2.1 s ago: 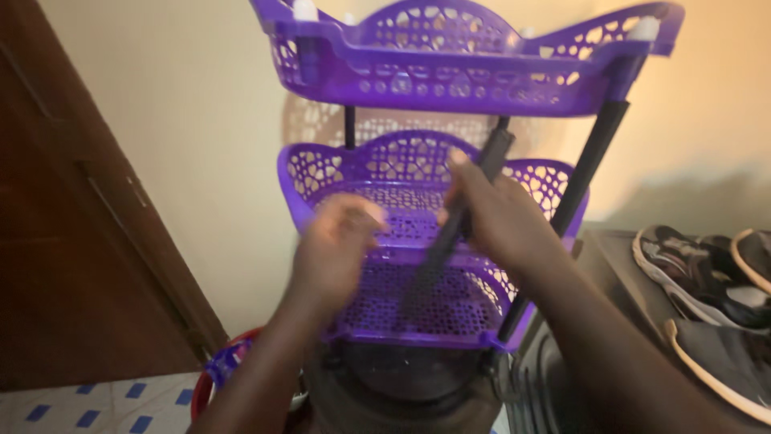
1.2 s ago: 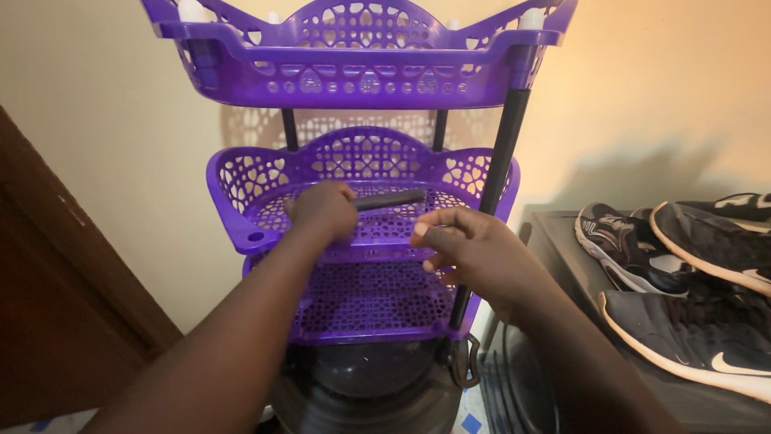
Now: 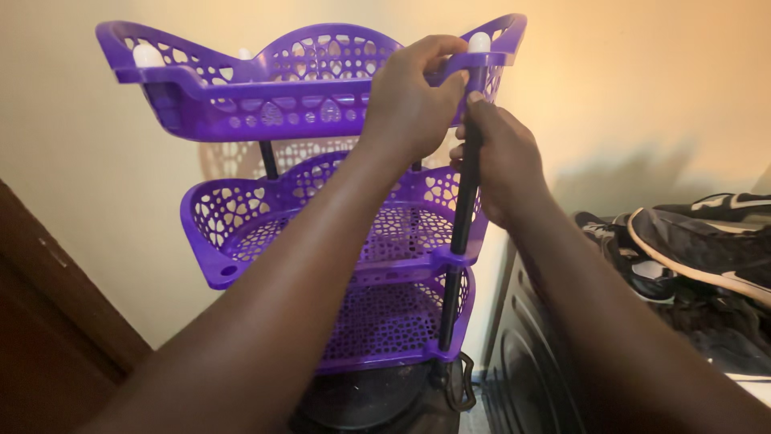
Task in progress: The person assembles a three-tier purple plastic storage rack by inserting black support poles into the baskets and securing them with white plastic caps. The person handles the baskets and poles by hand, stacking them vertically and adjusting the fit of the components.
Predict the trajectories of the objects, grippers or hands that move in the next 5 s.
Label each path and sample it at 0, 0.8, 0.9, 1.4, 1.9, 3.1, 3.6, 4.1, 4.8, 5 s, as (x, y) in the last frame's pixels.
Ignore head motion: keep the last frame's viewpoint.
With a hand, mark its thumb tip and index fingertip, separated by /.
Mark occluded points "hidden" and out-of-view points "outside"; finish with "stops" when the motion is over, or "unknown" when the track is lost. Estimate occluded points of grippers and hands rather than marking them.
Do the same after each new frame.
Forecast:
black plastic pole: hidden hidden hidden hidden hidden hidden hidden (325, 197) (239, 309) (247, 310)
black plastic pole: (469, 177) (469, 181) (471, 181) (473, 178) (473, 182) (495, 192) (494, 265) (426, 249) (272, 191) (260, 191)
left hand: (461, 73)/(460, 43) (449, 115)/(457, 64) (448, 117)/(459, 62) (453, 139)/(464, 76) (432, 213)/(422, 195) (445, 264)/(432, 251) (373, 257)/(372, 257) (343, 203)/(342, 201) (233, 256)/(240, 270) (239, 260)/(247, 267)
right hand: (479, 97)/(464, 119) (480, 98)/(450, 152) (487, 92)/(459, 161) (496, 88)/(463, 146) (461, 118)/(451, 160) (461, 175)/(467, 196) (459, 250)/(464, 251) (408, 236)/(408, 258) (237, 193)/(254, 191) (223, 197)/(246, 192)

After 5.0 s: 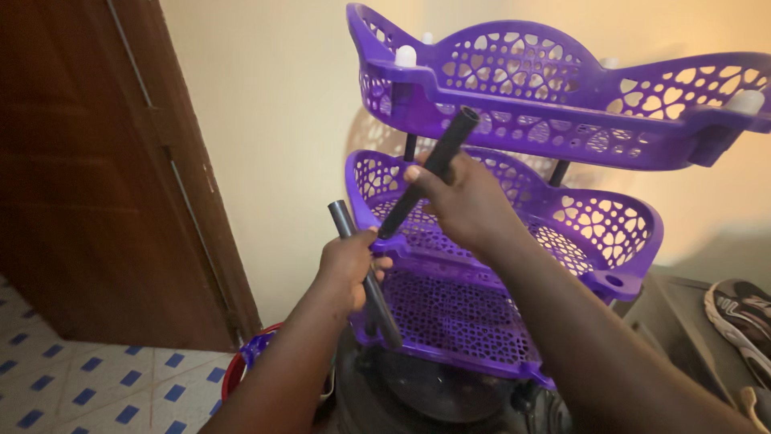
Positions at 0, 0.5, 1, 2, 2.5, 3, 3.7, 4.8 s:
black plastic pole: (366, 275) (365, 275) (358, 279) (469, 235) (461, 197) (472, 224) (491, 190) (521, 322)
black plastic pole: (428, 172) (395, 166) (400, 173) (393, 170) (389, 171) (386, 169) (383, 164) (376, 169)
left hand: (373, 228)/(374, 236) (372, 227)/(372, 234) (363, 229)/(365, 240) (413, 166)/(400, 160) (409, 171)/(404, 162) (412, 163)/(405, 163) (403, 83)/(404, 95) (398, 89)/(365, 89)
right hand: (409, 171)/(419, 170) (378, 175)/(392, 174) (375, 185)/(395, 174) (440, 211)/(437, 217) (440, 147)/(429, 136) (444, 180)/(437, 177) (509, 102)/(477, 123) (485, 273)/(481, 276)

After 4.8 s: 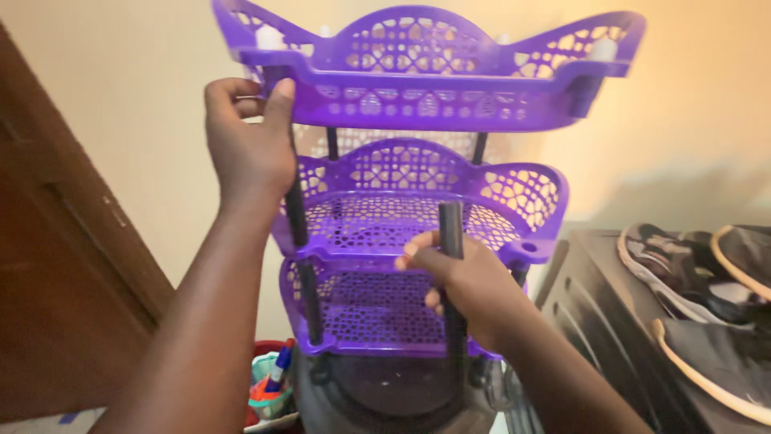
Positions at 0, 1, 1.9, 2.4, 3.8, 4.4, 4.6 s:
black plastic pole: (454, 293) (624, 172) (560, 168) (554, 169) (558, 167) stops
purple basket with white caps: (422, 72) (422, 72) (422, 72) (422, 72) (411, 57) (412, 50) (414, 51)
left hand: (285, 82)/(254, 87) (529, 260)/(518, 230) (541, 257)/(522, 229) (539, 256)/(525, 233) (622, 49)/(629, 4) (630, 44)/outside (627, 59)/(629, 10)
right hand: (412, 253)/(411, 256) (660, 114)/(650, 124) (558, 149)/(550, 151) (529, 168)/(553, 177) (544, 170)/(545, 162) stops

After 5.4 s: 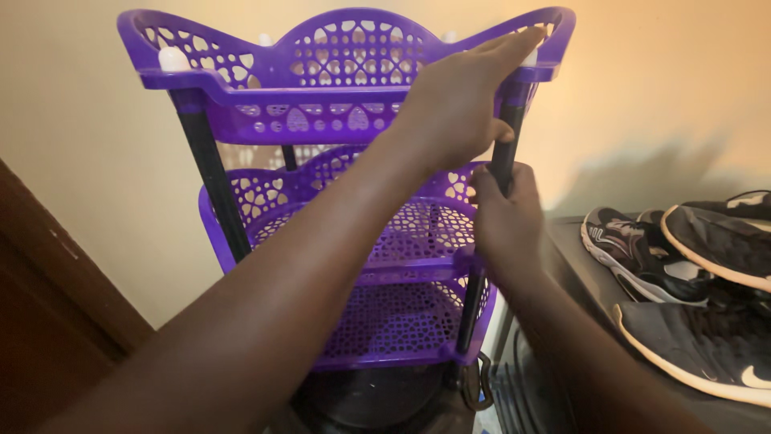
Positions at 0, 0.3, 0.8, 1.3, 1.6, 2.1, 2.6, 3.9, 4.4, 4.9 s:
black plastic pole: (500, 178) (501, 177) (505, 174) (484, 178) stops
black plastic pole: (217, 184) (217, 184) (217, 184) (217, 184) (217, 184) (218, 188) (227, 196) (214, 193) stops
purple basket with white caps: (347, 84) (350, 82) (355, 77) (364, 80) (364, 80) (345, 85) (333, 88) stops
left hand: (503, 131)/(545, 17) (504, 123)/(537, 27) (513, 130)/(542, 21) (327, 21)/(320, 50) (180, 42)/(167, 37) (176, 60)/(184, 50) (156, 70)/(170, 51) (185, 160)/(79, 97) (283, 318)/(274, 305) (271, 300)/(274, 301)
right hand: (477, 166)/(483, 172) (488, 161)/(482, 174) (482, 156)/(476, 180) (464, 235)/(480, 237) (306, 219)/(324, 219) (202, 192)/(221, 189) (204, 192)/(215, 198) (230, 237)/(261, 213) (242, 221)/(257, 213) (190, 200)/(209, 212)

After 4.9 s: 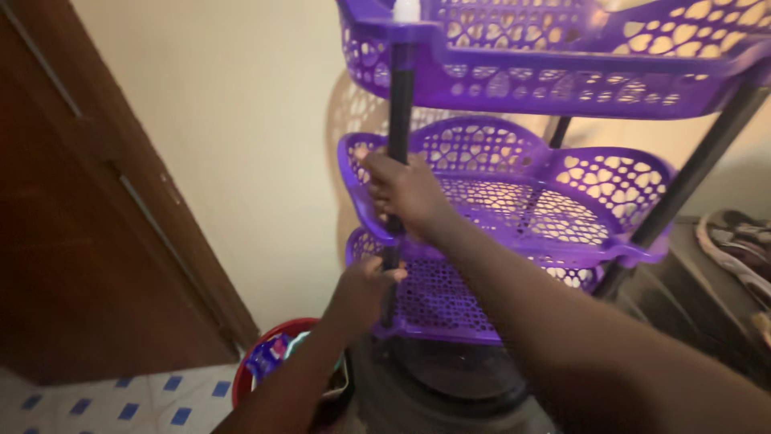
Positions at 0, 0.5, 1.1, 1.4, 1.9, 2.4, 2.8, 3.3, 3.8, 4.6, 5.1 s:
black plastic pole: (699, 165) (699, 165) (699, 165) (699, 165) (698, 170) (678, 174) (691, 176) (693, 177) (690, 180) (680, 177) (680, 177)
purple basket with white caps: (542, 48) (542, 48) (542, 48) (542, 48) (535, 55) (504, 57) (505, 57) (487, 62) (481, 65) (494, 63) (494, 63)
left hand: (401, 273)/(396, 274) (399, 278)/(395, 266) (484, 310)/(450, 317) (687, 168)/(648, 185) outside outside outside outside outside (532, 225)/(523, 216) (540, 240)/(520, 233)
right hand: (361, 160)/(377, 175) (372, 157)/(376, 185) (618, 283)/(607, 281) (669, 225)/(676, 204) (646, 158)/(632, 199) (625, 166)/(618, 201) (640, 166)/(627, 180) (645, 166)/(665, 157) (642, 168)/(640, 180) (705, 205)/(716, 199) (668, 104)/(681, 58)

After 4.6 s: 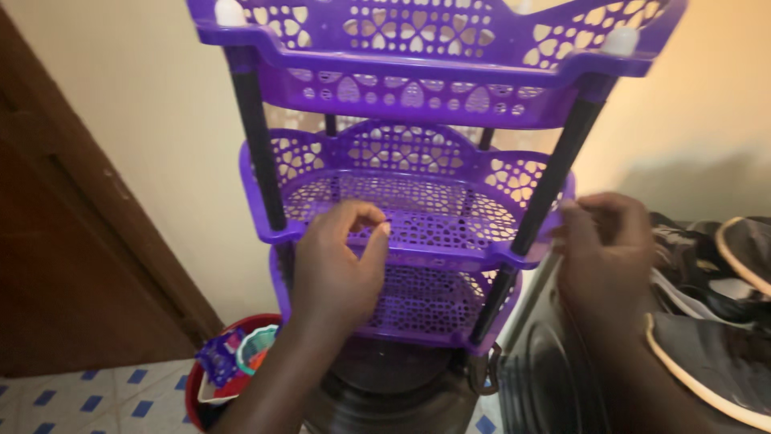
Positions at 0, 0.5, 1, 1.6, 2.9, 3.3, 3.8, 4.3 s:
left hand: (386, 225)/(379, 216) (426, 239)/(414, 231) (491, 244)/(490, 232) (733, 390)/(726, 378) outside/(766, 407) outside outside outside
right hand: (571, 207)/(583, 202) (493, 108)/(512, 61) (655, 310)/(647, 292) outside outside outside outside outside

